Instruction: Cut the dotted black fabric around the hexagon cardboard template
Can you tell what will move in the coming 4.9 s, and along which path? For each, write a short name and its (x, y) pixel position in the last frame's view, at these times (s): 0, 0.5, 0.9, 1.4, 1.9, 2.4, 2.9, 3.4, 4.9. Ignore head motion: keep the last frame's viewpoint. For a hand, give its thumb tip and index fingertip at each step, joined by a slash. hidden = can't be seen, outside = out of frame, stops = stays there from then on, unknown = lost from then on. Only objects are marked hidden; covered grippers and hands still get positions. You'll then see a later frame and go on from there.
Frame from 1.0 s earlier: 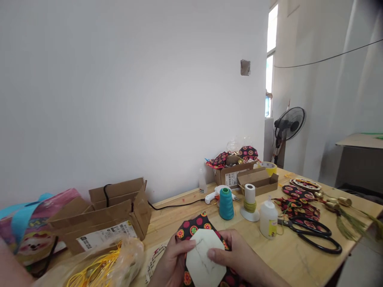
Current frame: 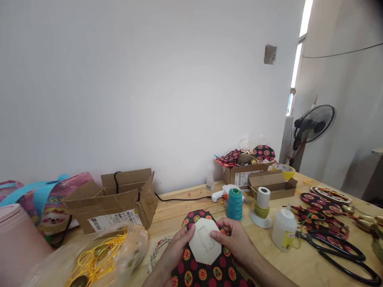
white octagonal cardboard template: (205, 241) (205, 248) (215, 227) (205, 233) (205, 232) (205, 230) (204, 229) (200, 228) (207, 232)
black fabric sheet with colorful dots: (206, 261) (196, 266) (201, 259) (199, 260) (203, 262) (203, 261) (203, 261) (205, 256) (199, 261)
left hand: (199, 226)/(205, 223) (198, 224)/(205, 226) (192, 220)/(203, 217) (192, 220)/(204, 213) (204, 240)/(204, 222) (204, 241)/(203, 221) (206, 241)/(203, 222) (201, 238)/(200, 220) (185, 214)/(197, 209)
right hand: (209, 232)/(213, 229) (213, 279)/(201, 226) (216, 255)/(212, 204) (215, 252)/(207, 209) (214, 250)/(206, 209) (211, 249)/(207, 208) (210, 250)/(206, 209) (214, 220)/(209, 204) (218, 251)/(206, 213)

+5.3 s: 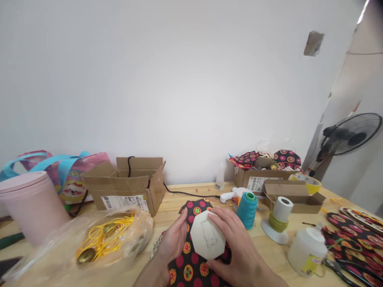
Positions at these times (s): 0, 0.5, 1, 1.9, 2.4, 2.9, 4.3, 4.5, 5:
white octagonal cardboard template: (208, 234) (207, 237) (205, 241) (208, 246) (208, 246) (208, 239) (207, 237) (207, 237) (204, 233)
black fabric sheet with colorful dots: (199, 258) (197, 259) (192, 257) (205, 261) (201, 260) (197, 261) (199, 262) (200, 262) (207, 262)
left hand: (190, 205)/(201, 202) (189, 204)/(199, 202) (201, 225)/(198, 211) (201, 219)/(201, 216) (203, 223)/(201, 223) (194, 209)/(200, 211) (193, 205)/(204, 205) (202, 217)/(208, 218) (204, 221)/(205, 223)
right hand: (215, 257)/(207, 217) (211, 261)/(206, 219) (205, 271)/(204, 220) (214, 234)/(216, 226) (212, 252)/(215, 212) (214, 262)/(208, 217) (209, 263)/(210, 214) (208, 265)/(210, 215) (215, 229)/(212, 219)

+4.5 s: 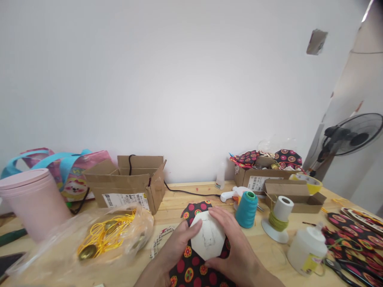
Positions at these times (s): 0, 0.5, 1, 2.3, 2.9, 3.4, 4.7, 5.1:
black fabric sheet with colorful dots: (200, 260) (207, 260) (208, 260) (201, 260) (202, 260) (202, 259) (212, 262) (212, 264)
right hand: (208, 263)/(211, 213) (215, 227)/(213, 218) (216, 225)/(216, 221) (212, 253)/(209, 214) (211, 253)/(212, 211) (212, 253)/(212, 211) (218, 225)/(220, 227) (220, 223)/(221, 226)

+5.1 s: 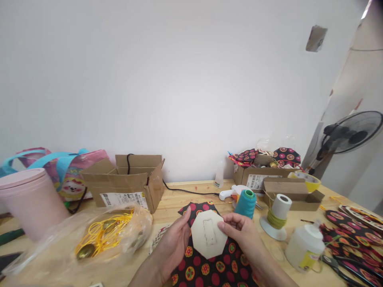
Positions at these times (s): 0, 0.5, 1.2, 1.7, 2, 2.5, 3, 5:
white octagonal cardboard template: (209, 234) (207, 240) (202, 233) (201, 234) (201, 235) (203, 237) (206, 237) (184, 219)
black fabric sheet with colorful dots: (209, 262) (210, 266) (202, 261) (203, 263) (203, 263) (208, 265) (211, 265) (218, 246)
left hand: (194, 206)/(206, 209) (198, 213)/(211, 217) (196, 211)/(205, 214) (193, 208)/(205, 213) (195, 210)/(205, 213) (202, 219)/(206, 214) (196, 211)/(207, 214) (187, 216)/(186, 210)
right hand: (218, 221)/(220, 225) (214, 227)/(217, 230) (209, 254)/(209, 212) (210, 261)/(209, 212) (210, 261)/(208, 213) (216, 225)/(211, 217) (215, 226)/(216, 226) (256, 255)/(243, 258)

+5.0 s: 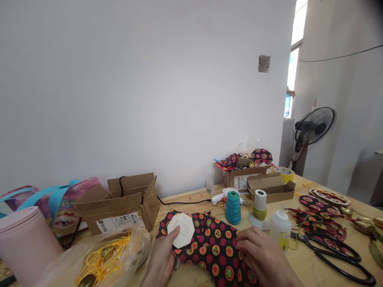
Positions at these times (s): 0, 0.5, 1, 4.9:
white octagonal cardboard template: (181, 230) (179, 226) (184, 226) outside
black fabric sheet with colorful dots: (212, 247) (213, 254) (202, 253) (204, 270)
left hand: (183, 226)/(181, 222) (180, 223)/(178, 215) (183, 223)/(183, 217) (182, 238)/(185, 238)

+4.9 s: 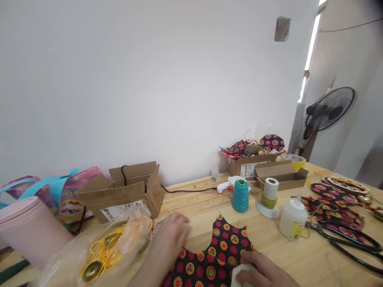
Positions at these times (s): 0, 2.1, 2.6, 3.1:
white octagonal cardboard template: (243, 277) (221, 244) stops
black fabric sheet with colorful dots: (212, 261) (216, 252) stops
left hand: (188, 225)/(190, 225) (203, 270)/(197, 226) unknown
right hand: outside/(235, 283) (231, 267)/(229, 224) (228, 270)/(229, 223) (241, 238)/(236, 225)

